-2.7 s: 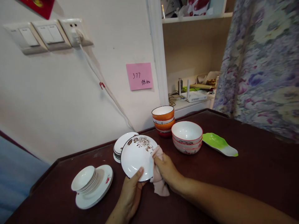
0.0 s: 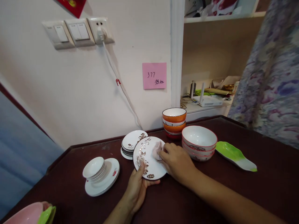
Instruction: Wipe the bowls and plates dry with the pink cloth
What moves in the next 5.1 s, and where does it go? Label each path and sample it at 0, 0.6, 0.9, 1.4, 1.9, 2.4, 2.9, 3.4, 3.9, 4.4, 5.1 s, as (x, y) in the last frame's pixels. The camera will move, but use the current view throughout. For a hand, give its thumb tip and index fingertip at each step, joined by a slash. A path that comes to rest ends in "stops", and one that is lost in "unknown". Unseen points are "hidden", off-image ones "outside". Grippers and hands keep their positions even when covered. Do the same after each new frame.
pink cloth: (157, 151) (156, 144) (164, 165) (149, 155) (144, 172) (164, 142) (166, 155) (167, 153) (164, 160) (170, 151) (171, 152)
large white floral plate: (151, 158) (154, 164) (155, 160) (159, 168) (151, 159) (156, 161) (152, 159) (163, 171) (147, 158) (160, 167) (156, 157)
left hand: (146, 161)/(151, 160) (143, 162)/(151, 157) (142, 161)/(151, 157) (143, 162)/(152, 156) (138, 160)/(149, 157) (147, 164)/(150, 157) (147, 164)/(147, 156) (161, 177)/(160, 168) (150, 166)/(148, 158) (154, 170)/(153, 159) (145, 162)/(147, 154)
right hand: (161, 159)/(159, 155) (156, 166)/(150, 152) (156, 187)/(155, 183) (155, 169)/(147, 157) (149, 188)/(141, 177) (164, 150)/(161, 141) (163, 149)/(161, 149) (167, 152)/(167, 155) (159, 154)/(157, 153) (167, 149)/(163, 148) (165, 148)/(164, 150)

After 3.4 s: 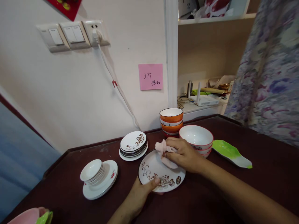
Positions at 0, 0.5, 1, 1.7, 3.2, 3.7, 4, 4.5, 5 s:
pink cloth: (164, 153) (162, 160) (168, 151) (169, 152) (143, 169) (152, 153) (144, 167) (146, 201) outside
large white floral plate: (162, 171) (145, 159) (158, 167) (154, 157) (152, 163) (152, 164) (156, 164) (153, 164) (158, 168)
left hand: (159, 178)/(158, 168) (148, 167)/(146, 159) (152, 170)/(151, 159) (143, 162)/(145, 155) (137, 161)/(148, 159) (140, 161)/(146, 155) (139, 161)/(147, 158) (139, 160)/(146, 161) (145, 161)/(149, 158)
right hand: (164, 152)/(165, 155) (157, 155)/(155, 154) (164, 149)/(161, 148) (163, 148)/(162, 150) (148, 197)/(139, 175) (152, 177)/(149, 153) (148, 203)/(143, 171) (152, 199)/(150, 193) outside

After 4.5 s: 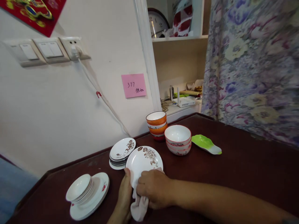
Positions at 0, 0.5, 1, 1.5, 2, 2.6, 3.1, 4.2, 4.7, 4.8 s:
pink cloth: (139, 205) (191, 221) (199, 203) (219, 194) (228, 166) (207, 150) (194, 190) hidden (241, 177) (240, 175)
large white floral plate: (144, 168) (148, 171) (153, 179) (155, 180) (155, 180) (155, 180) (154, 178) hidden (211, 166) (210, 165)
green leaf-shaped dish: (206, 144) (206, 144) (206, 144) (206, 144) (206, 142) (195, 135) (198, 138) stops
left hand: (131, 167)/(138, 167) (136, 167)/(140, 163) (140, 167)/(142, 163) (143, 166)/(146, 162) (143, 166)/(145, 162) (143, 166)/(147, 162) (138, 167)/(142, 163) (146, 169)/(148, 164) stops
right hand: (145, 202)/(143, 197) outside (198, 199)/(177, 186) (209, 180)/(216, 182) (213, 152)/(215, 145) (197, 141)/(200, 137) (180, 172)/(176, 164) unknown

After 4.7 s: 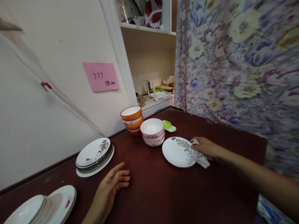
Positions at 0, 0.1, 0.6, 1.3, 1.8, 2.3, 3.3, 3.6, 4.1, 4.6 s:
pink cloth: (200, 156) (199, 155) (202, 161) (114, 170) (110, 169) (113, 174) (92, 187) (100, 158) (116, 162) (104, 192)
small white floral plate: (93, 152) (93, 152) (93, 152) (93, 152) (93, 160) (96, 169) (106, 167) (116, 172) (108, 172) (111, 171)
left hand: (119, 171)/(123, 164) (120, 171)/(123, 164) (117, 176)/(122, 169) (88, 182)/(97, 180) (89, 181)/(98, 178) (82, 184)/(95, 170) (85, 179)/(99, 166) (89, 177)/(104, 163) (86, 178)/(100, 166) (87, 178)/(103, 170)
right hand: (191, 147)/(190, 146) (191, 146)/(189, 143) (188, 150)/(185, 147) (108, 163)/(98, 160) (105, 165)/(99, 164) (109, 174)/(103, 175) (104, 190)/(92, 194) (107, 172)/(96, 169) (118, 169)/(117, 171) (110, 191)/(98, 204)

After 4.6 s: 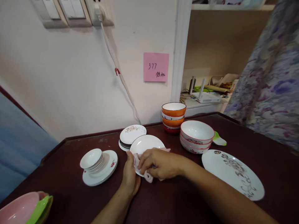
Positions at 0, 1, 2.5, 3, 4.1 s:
pink cloth: (143, 168) (157, 141) (156, 140) (160, 136) (161, 139)
small white floral plate: (147, 153) (144, 147) (143, 145) (147, 143) (146, 143)
left hand: (130, 149)/(142, 149) (142, 152)/(141, 146) (146, 154)/(144, 146) (144, 152)/(144, 144) (142, 151)/(143, 144)
right hand: (147, 170)/(138, 175) (156, 137)/(154, 135) (155, 136)/(154, 134) stops

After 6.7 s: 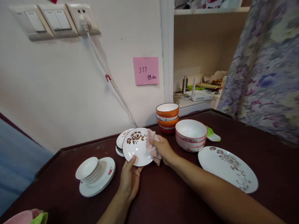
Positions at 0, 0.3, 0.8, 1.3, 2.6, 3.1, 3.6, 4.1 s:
pink cloth: (153, 146) (153, 143) (151, 150) (152, 155) (148, 142) (142, 152) (138, 161) (143, 146)
small white floral plate: (140, 147) (143, 151) (137, 147) (134, 152) (144, 154) (142, 154) (142, 153) (145, 157)
left hand: (137, 154)/(135, 147) (142, 157)/(140, 150) (137, 155)/(136, 148) (131, 154)/(133, 148) (132, 153)/(138, 146) (132, 153)/(138, 146) (130, 153)/(138, 147) (132, 154)/(142, 148)
right hand: (149, 141)/(149, 139) (151, 138)/(152, 136) (148, 144)/(148, 142) (146, 157)/(148, 147) (151, 139)/(147, 139) (145, 150)/(139, 147) (146, 161)/(138, 159) (146, 152)/(144, 148)

